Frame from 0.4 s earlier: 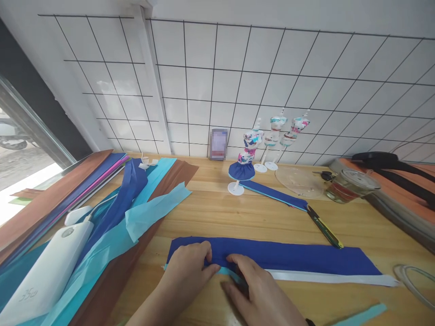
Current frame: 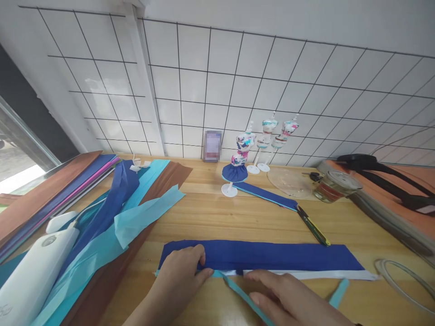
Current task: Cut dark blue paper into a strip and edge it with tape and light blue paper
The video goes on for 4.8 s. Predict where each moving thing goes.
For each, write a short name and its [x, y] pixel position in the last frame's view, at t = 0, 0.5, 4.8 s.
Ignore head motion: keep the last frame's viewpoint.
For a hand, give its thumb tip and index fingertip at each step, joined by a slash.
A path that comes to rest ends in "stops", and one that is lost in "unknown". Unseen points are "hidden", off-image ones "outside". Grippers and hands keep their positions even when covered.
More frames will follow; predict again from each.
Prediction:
narrow light blue paper strip: [245, 297] [251, 301] [260, 271]
white tape backing strip: [309, 274] [330, 266] [348, 255]
right hand: [256, 294]/[244, 286] [277, 275]/[283, 295] [275, 266]/[279, 277]

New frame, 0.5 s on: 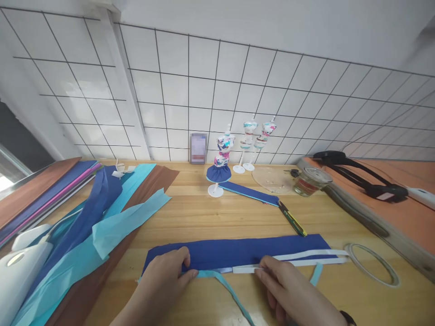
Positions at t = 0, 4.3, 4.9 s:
narrow light blue paper strip: [235, 297] [244, 268] [248, 268]
white tape backing strip: [304, 254] [322, 243] [322, 243]
right hand: [259, 269]/[264, 288] [257, 260]/[261, 271] [260, 261]/[262, 272]

